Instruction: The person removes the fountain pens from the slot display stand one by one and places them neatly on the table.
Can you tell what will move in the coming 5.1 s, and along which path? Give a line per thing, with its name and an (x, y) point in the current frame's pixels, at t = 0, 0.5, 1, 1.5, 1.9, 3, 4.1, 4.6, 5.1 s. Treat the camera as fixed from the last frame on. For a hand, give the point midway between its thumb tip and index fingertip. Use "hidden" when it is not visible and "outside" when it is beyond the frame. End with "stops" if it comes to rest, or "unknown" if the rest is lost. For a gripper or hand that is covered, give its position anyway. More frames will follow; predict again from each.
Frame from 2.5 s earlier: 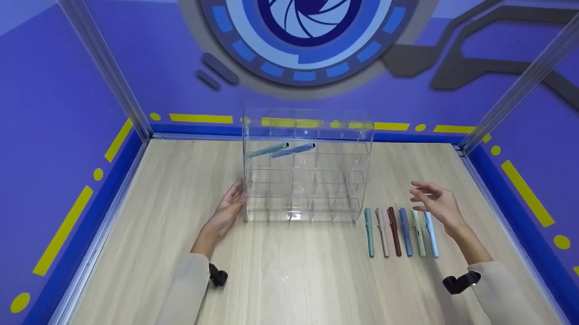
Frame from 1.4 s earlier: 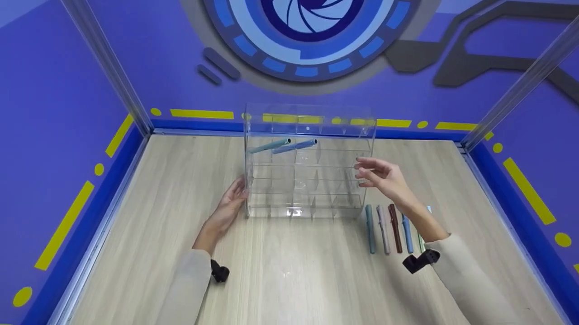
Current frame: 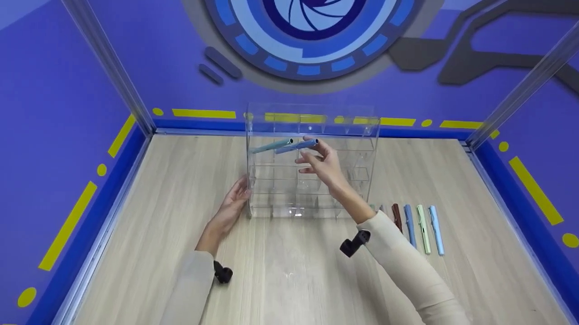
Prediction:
slate blue fountain pen: (297, 146) (298, 146) (307, 144) (323, 143) (339, 148) (373, 165) (400, 185) (422, 192) (438, 198)
right hand: (306, 149) (308, 147) (318, 146) (335, 145) (349, 148) (378, 157) (405, 176) (427, 185) (441, 192)

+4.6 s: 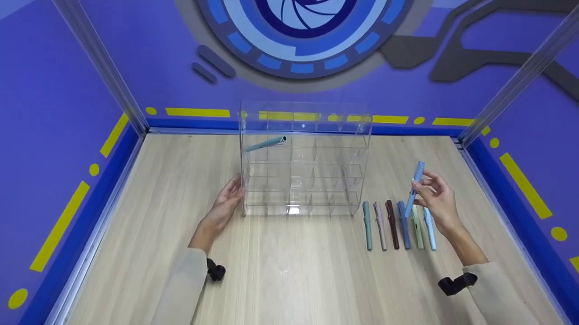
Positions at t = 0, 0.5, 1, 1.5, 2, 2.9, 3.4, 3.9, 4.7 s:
slate blue fountain pen: (414, 189) (429, 194) (438, 202) (446, 211) (444, 221) (442, 226) stops
right hand: (418, 182) (433, 188) (442, 195) (449, 205) (447, 216) (443, 221) (446, 214) (429, 196) (388, 181)

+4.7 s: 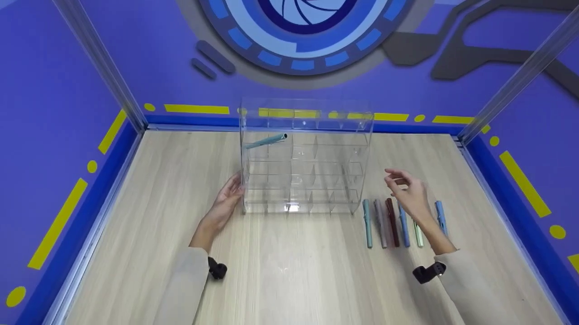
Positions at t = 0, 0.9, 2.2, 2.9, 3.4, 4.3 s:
teal fountain pen: (267, 141) (267, 141) (267, 141) (267, 141) (268, 141) (293, 137)
right hand: (388, 179) (364, 163) (304, 144) (280, 142) (278, 142) (301, 137)

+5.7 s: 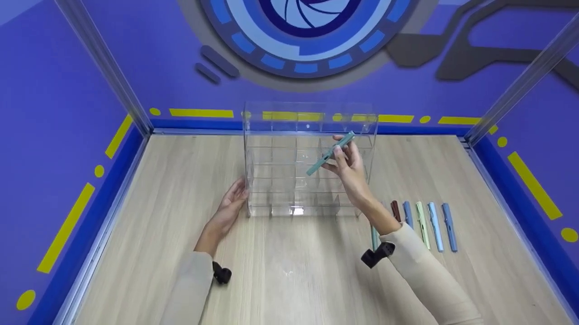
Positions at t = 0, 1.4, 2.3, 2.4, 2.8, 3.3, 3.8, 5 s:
teal fountain pen: (330, 153) (346, 169) (372, 175) (375, 176) (389, 183) (406, 190) (419, 201) (450, 206)
right hand: (337, 146) (350, 159) (379, 167) (383, 170) (395, 177) (410, 184) (422, 194) (451, 200)

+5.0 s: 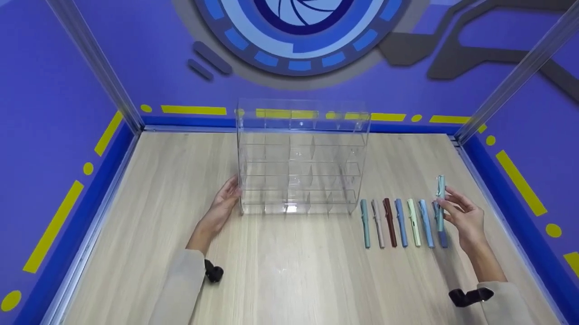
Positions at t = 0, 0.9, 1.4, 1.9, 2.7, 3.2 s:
teal fountain pen: (441, 203) (454, 214) (458, 218) (456, 223) stops
right hand: (442, 197) (454, 207) (455, 213) (455, 220) stops

